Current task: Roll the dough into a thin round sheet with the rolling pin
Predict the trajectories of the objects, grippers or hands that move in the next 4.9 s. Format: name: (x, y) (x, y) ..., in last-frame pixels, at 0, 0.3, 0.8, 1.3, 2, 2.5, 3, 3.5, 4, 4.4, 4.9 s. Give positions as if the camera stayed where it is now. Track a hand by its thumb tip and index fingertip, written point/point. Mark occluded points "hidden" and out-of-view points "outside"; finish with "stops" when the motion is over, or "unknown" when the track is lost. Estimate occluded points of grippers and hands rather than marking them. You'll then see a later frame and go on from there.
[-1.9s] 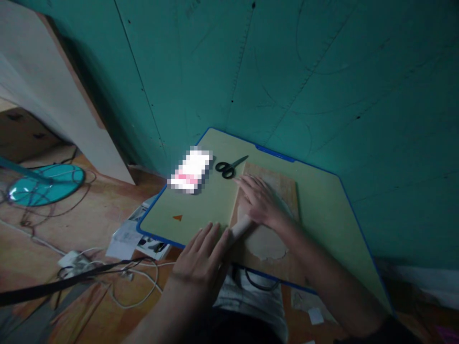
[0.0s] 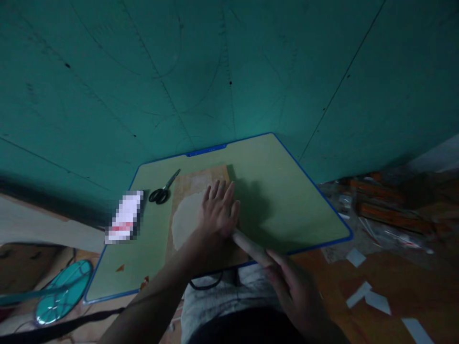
wooden rolling pin: (247, 246) (254, 236) (238, 231) (239, 201) (224, 208) (231, 190) (215, 205) (223, 188) (199, 216) (186, 213) (194, 215)
left hand: (236, 201)/(233, 185) (246, 189)/(240, 176) (211, 221)/(209, 204) (218, 179)/(215, 173) (202, 192)/(200, 181) (209, 162)/(209, 163) (194, 193)/(195, 187) (203, 167)/(201, 170) (191, 228)/(186, 212) (178, 224)/(175, 209) (188, 242)/(189, 218)
right hand: (269, 266)/(261, 252) (280, 252)/(271, 247) (263, 242)/(256, 229) (253, 185)/(253, 181) (236, 206)/(238, 198) unknown

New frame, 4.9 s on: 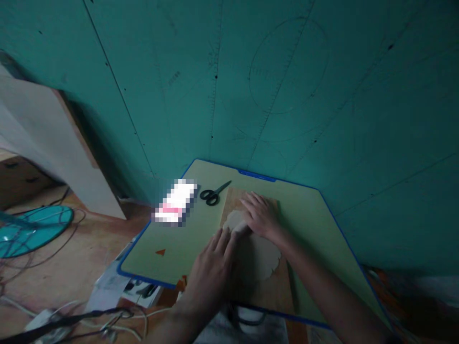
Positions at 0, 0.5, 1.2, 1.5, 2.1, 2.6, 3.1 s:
wooden rolling pin: (237, 231) (222, 244) (230, 258) (223, 239) (225, 262) (230, 263) (234, 246)
left hand: (228, 257)/(237, 234) (209, 276)/(218, 248) (212, 281)/(216, 254) (205, 239)/(207, 228) (218, 268)/(213, 241) (218, 266)/(218, 242) (223, 231)/(217, 216)
right hand: (244, 210)/(238, 199) (220, 208)/(211, 198) (247, 228)/(242, 214) (240, 224)/(236, 213) (235, 274)/(234, 240) (251, 271)/(239, 248) (252, 223)/(249, 211)

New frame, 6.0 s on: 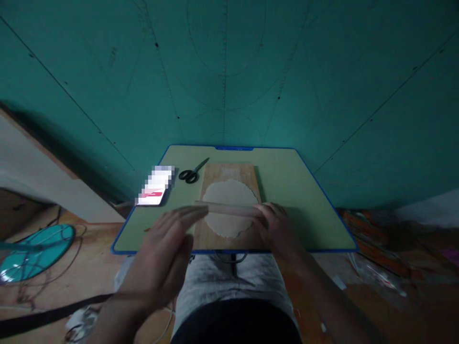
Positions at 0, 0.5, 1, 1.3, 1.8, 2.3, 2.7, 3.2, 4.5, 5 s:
wooden rolling pin: (232, 209) (223, 216) (221, 228) (220, 233) (240, 210) (274, 190) (266, 193) (266, 202) stops
left hand: (193, 227)/(202, 209) (199, 221)/(203, 208) (197, 247)/(201, 227) (195, 243)/(204, 233) (192, 217)/(192, 200) (200, 219)/(201, 204) (199, 219)/(200, 208) (197, 219)/(198, 208) (202, 220)/(202, 211) (210, 196)/(211, 191)
right hand: (254, 217)/(251, 209) (241, 197)/(238, 195) (240, 216)/(238, 201) (244, 235)/(240, 225) (259, 222)/(258, 218) (281, 200)/(275, 203) (269, 205)/(265, 201) (292, 206)/(283, 201) (316, 200)/(322, 196) (279, 196)/(274, 189)

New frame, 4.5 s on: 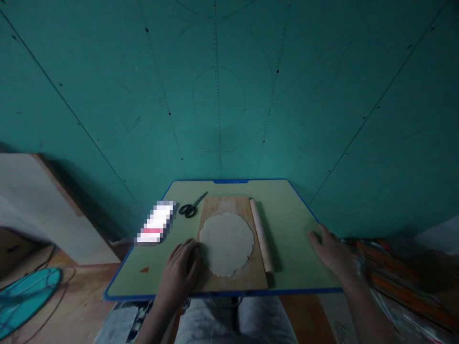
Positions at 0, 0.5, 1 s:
left hand: (198, 255)/(199, 246) (207, 230)/(209, 224) unknown
right hand: (312, 231)/(319, 226) (273, 227)/(269, 220) (232, 220)/(235, 220)

